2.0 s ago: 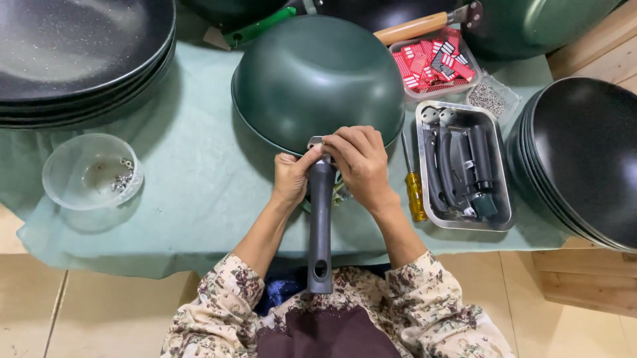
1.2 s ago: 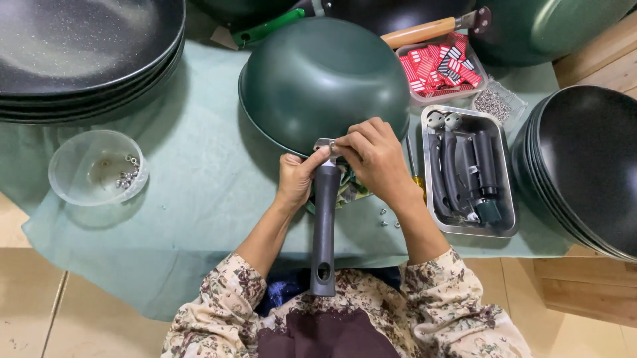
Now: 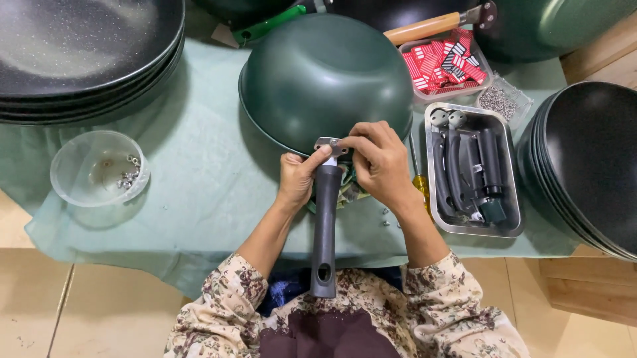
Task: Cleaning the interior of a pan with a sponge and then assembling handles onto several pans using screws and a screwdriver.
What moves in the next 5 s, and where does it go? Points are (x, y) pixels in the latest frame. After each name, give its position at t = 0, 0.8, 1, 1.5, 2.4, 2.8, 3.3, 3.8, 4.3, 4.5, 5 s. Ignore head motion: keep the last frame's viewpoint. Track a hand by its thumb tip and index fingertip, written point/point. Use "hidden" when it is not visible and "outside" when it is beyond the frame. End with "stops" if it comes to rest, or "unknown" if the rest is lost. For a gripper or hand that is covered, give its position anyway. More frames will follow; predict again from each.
green wok with dark speckled interior: (325, 86) (326, 85) (326, 85) (329, 85) (333, 88) (335, 86) (334, 87) (338, 86) stops
right hand: (361, 140)/(339, 146) (340, 137)/(334, 141) (334, 139)/(337, 142) (339, 138)/(337, 144) (392, 212)/(392, 208) (389, 212)/(392, 211) (386, 207)/(388, 205) (344, 158)/(349, 157) (335, 148)/(342, 136) (334, 152)/(341, 136) (337, 161)/(342, 148)

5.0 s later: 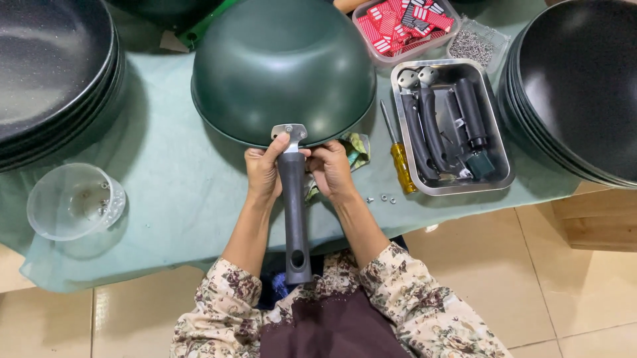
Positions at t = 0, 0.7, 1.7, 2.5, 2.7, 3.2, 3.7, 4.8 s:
green wok with dark speckled interior: (284, 70) (282, 76) (276, 72) stops
small metal nut: (392, 200) (392, 202) (296, 140) stops
right hand: (303, 150)/(304, 136) (392, 203)/(393, 193) (302, 142)/(301, 136) (295, 143)/(298, 136) (295, 143)/(300, 137) (297, 139)/(290, 135) (292, 143)/(297, 131) (290, 141)/(302, 137)

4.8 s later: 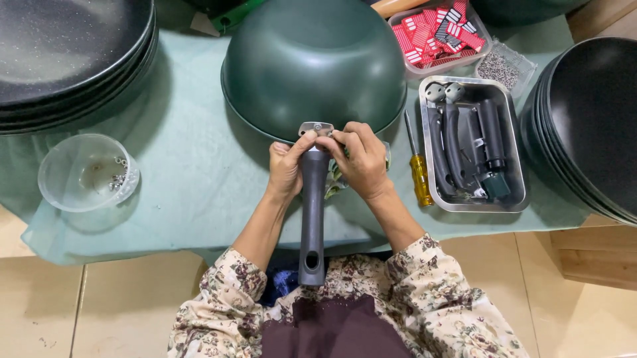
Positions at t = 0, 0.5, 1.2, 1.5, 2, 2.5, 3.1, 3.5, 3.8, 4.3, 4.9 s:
gray and green pan handle: (314, 211) (314, 211) (312, 212) (312, 210) (313, 210) (327, 212) stops
small metal nut: (317, 126) (318, 127) (317, 126) (316, 126) (317, 125) (332, 129) stops
small metal nut: (330, 133) (330, 134) (329, 134) (328, 134) (329, 134) (343, 137) stops
small metal screw: hidden hidden hidden hidden hidden (387, 207) (378, 193) hidden hidden hidden hidden
left hand: (317, 132)/(318, 128) (314, 139)/(313, 133) (314, 139)/(314, 134) (315, 140)/(315, 136) (316, 140)/(316, 136) (320, 141)/(330, 148) (316, 141)/(317, 141) stops
right hand: (323, 135)/(336, 133) (327, 138)/(334, 133) (358, 142)/(332, 135) (360, 144)/(340, 155) (365, 145)/(339, 151) (406, 195)/(397, 186) (377, 197)/(379, 191) (336, 142)/(343, 138) (321, 135)/(322, 123) (321, 128)/(319, 118) (326, 128)/(319, 120)

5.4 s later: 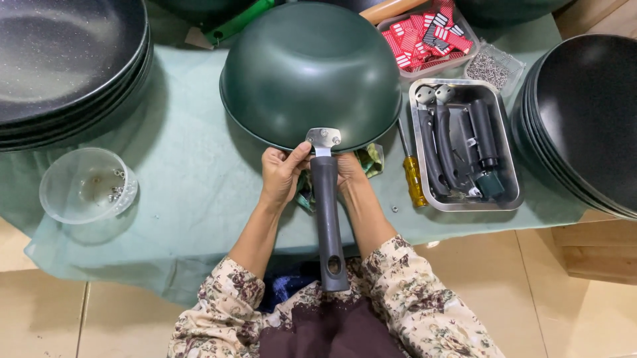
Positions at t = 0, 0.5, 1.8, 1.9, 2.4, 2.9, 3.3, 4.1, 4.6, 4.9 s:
small metal nut: (394, 209) (394, 209) (394, 211) (394, 211) (341, 166) hidden hidden hidden hidden hidden
left hand: (306, 147)/(306, 149) (308, 147)/(308, 153) (306, 149)/(306, 148) (305, 149)/(306, 147) (302, 145)/(300, 139) (303, 145)/(299, 137) (303, 147)/(299, 139) (304, 149)/(303, 146) stops
right hand: (325, 134)/(314, 129) (325, 135)/(313, 132) (397, 214)/(396, 205) (395, 213)/(394, 207) (345, 165)/(342, 160) (297, 143)/(301, 141) (299, 137)/(303, 143) (290, 148)/(305, 147) (291, 150)/(300, 139) (295, 148)/(310, 145)

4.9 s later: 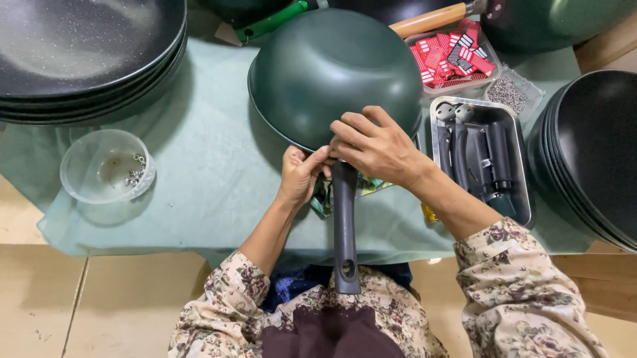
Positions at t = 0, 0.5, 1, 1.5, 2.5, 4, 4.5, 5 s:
green wok with dark speckled interior: (335, 82) (335, 83) (335, 82) (337, 81) (336, 81) (333, 84) (345, 100) (360, 113)
gray and green pan handle: (344, 219) (342, 219) (342, 220) (343, 219) (341, 219) (323, 212) (326, 232) (287, 265)
small metal nut: hidden hidden hidden hidden hidden (334, 136) (333, 155) hidden
small metal nut: hidden hidden hidden hidden hidden (344, 144) (344, 162) hidden
small metal nut: hidden (334, 146) (333, 145) hidden hidden (320, 141) (321, 160) hidden
left hand: (328, 149)/(327, 145) (327, 150)/(325, 143) (328, 150)/(326, 142) (326, 149)/(326, 142) (326, 148)/(322, 143) (312, 145)/(307, 140) (310, 159)/(306, 152) (286, 159)/(253, 123)
right hand: (327, 146)/(341, 145) (358, 144)/(337, 141) (357, 144)/(351, 153) (366, 139)/(339, 145) (337, 140)/(337, 146) (375, 153)/(374, 150) (380, 165)/(376, 170) (372, 183)/(363, 179)

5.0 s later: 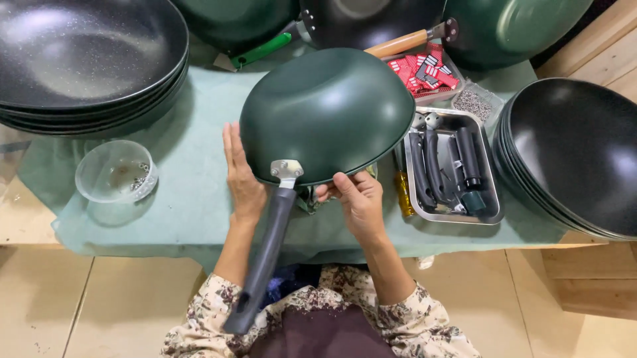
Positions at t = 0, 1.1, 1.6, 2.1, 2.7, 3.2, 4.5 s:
green wok with dark speckled interior: (325, 116) (309, 90) (314, 101) (308, 111) (306, 115) stops
gray and green pan handle: (266, 251) (93, 139) (125, 105) (144, 121) (152, 120) (153, 128) (159, 133)
green patterned cloth: (311, 200) (368, 145) hidden hidden hidden (388, 165) (388, 165)
left hand: (266, 159)/(234, 126) (207, 132)/(210, 139) (245, 154)/(236, 131) (251, 160)/(249, 151) (246, 153)/(246, 150) (244, 155)/(243, 155) (332, 208)/(340, 203)
right hand: (339, 176)/(332, 173) (381, 127)/(379, 133) (399, 130)/(402, 122) (395, 118)/(400, 99) (391, 112)/(391, 95) (389, 108)/(384, 103) (406, 144)/(406, 121)

